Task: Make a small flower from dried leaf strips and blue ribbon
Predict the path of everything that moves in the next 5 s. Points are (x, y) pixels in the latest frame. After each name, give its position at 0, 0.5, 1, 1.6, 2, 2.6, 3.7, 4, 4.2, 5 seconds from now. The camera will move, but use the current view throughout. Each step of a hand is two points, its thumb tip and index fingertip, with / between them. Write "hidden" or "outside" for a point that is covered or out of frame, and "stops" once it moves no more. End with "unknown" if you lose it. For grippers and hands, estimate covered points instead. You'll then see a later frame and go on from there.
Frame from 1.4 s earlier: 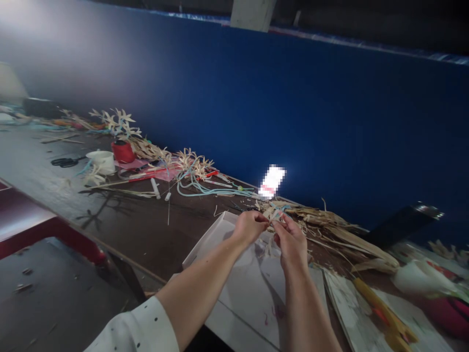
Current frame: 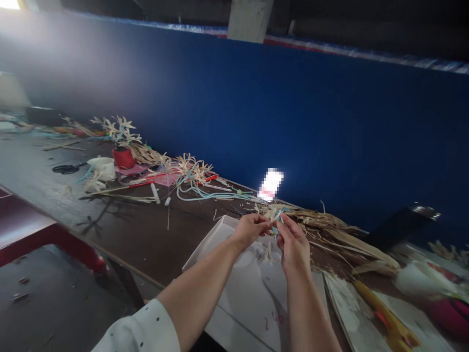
right hand: (279, 221)/(282, 214) (286, 219)/(284, 214) (279, 221)/(284, 215) (279, 221)/(284, 214) (279, 221)/(285, 214) (294, 220)/(295, 219) unknown

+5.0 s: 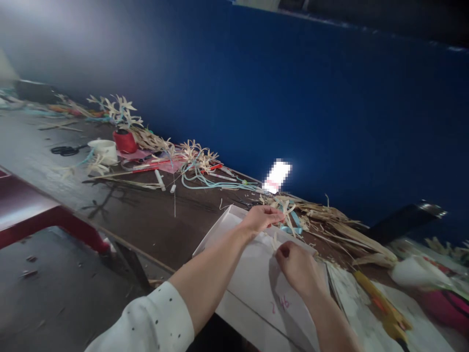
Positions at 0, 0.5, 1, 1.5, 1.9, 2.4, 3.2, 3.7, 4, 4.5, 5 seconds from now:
small dried-leaf flower with blue ribbon: (287, 210) (288, 208) (291, 217) (289, 214) (292, 220) (287, 212) stops
left hand: (288, 216)/(284, 218) (288, 213)/(284, 216) (293, 222)/(288, 221) (292, 218)/(287, 219) (293, 226)/(288, 226) (287, 215)/(283, 217) stops
right hand: (281, 250)/(280, 255) (299, 239)/(298, 239) (294, 239)/(294, 238) (300, 255)/(301, 267) (292, 242)/(293, 237) (290, 256)/(293, 261) (276, 240)/(279, 244) (288, 232)/(288, 236) (309, 235)/(308, 239) (286, 242)/(285, 246) (281, 242)/(282, 247)

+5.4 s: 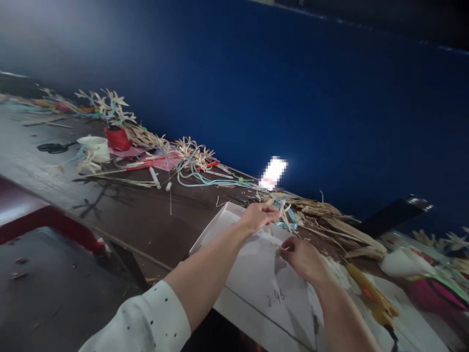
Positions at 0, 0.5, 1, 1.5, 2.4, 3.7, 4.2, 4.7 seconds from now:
small dried-leaf flower with blue ribbon: (283, 210) (283, 211) (283, 212) (282, 209) (273, 202) (280, 207) stops
left hand: (281, 214)/(278, 215) (282, 215)/(278, 216) (282, 215)/(279, 217) (283, 212)/(279, 214) (276, 201)/(271, 204) (281, 210)/(275, 210) stops
right hand: (282, 249)/(283, 248) (291, 259)/(289, 263) (282, 248)/(280, 248) (293, 233)/(293, 237) (277, 211)/(276, 209) (285, 212)/(285, 210) (286, 212)/(285, 212) (283, 212)/(282, 211)

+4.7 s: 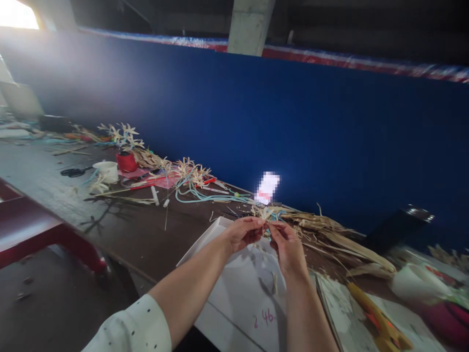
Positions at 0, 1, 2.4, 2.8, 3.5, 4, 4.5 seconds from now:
right hand: (269, 225)/(270, 224) (279, 228)/(278, 237) (272, 227)/(273, 227) stops

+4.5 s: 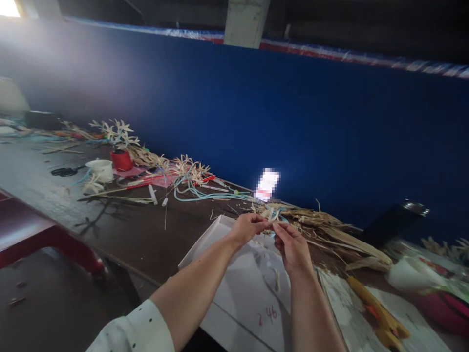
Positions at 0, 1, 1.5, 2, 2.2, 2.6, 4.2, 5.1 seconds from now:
small dried-leaf flower with blue ribbon: (272, 219) (265, 216) (269, 217) (268, 215) stops
yellow hot glue gun: (377, 312) (377, 312) (396, 310) (414, 308) (399, 287) (386, 289) (288, 240) (287, 239)
stained white paper sheet: (354, 316) (354, 316) (354, 316) (380, 322) (362, 296) (350, 297) stops
left hand: (272, 223)/(268, 225) (265, 218)/(262, 220) stops
right hand: (275, 224)/(273, 225) (365, 284)/(364, 282) unknown

